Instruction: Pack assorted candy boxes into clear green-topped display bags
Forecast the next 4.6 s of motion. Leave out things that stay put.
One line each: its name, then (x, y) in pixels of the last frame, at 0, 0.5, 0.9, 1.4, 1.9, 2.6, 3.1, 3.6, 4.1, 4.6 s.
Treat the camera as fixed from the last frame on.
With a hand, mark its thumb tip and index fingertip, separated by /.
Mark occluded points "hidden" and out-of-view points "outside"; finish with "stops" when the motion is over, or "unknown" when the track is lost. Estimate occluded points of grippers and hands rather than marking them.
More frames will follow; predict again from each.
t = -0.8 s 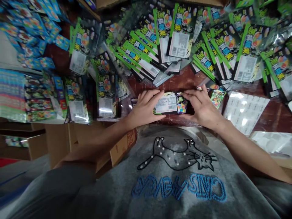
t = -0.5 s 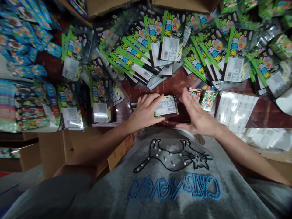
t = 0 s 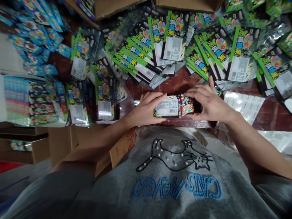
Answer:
clear green-topped display bag: (160, 106) (162, 107) (165, 106) (166, 105) (169, 105) (182, 98) (188, 109) (193, 110) (202, 115) (210, 123)
green candy box: (211, 98) (211, 98) (211, 98) (207, 102) (202, 102) hidden hidden hidden hidden hidden
left hand: (163, 118)/(169, 95) (165, 117)/(170, 93) (168, 116)/(172, 95) (169, 116)/(174, 94) (172, 121)/(176, 91) (187, 111)/(182, 77) (188, 103)/(187, 86) (194, 92)/(194, 84) (212, 94)/(207, 94) (229, 111)/(225, 108)
right hand: (185, 116)/(181, 96) (186, 118)/(180, 97) (181, 124)/(190, 86) (201, 115)/(205, 85) (203, 115)/(205, 89) (196, 103)/(205, 71) (202, 98)/(203, 87) (208, 99)/(206, 94) (223, 99)/(220, 100) (261, 96)/(255, 85)

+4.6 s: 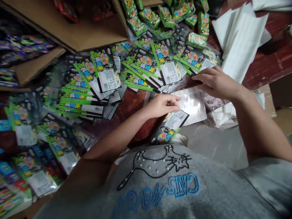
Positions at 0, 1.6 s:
clear green-topped display bag: (170, 127) (124, 129)
left hand: (178, 110)/(176, 109) (101, 124)/(93, 112)
right hand: (195, 87)/(189, 80) (161, 130)/(168, 98)

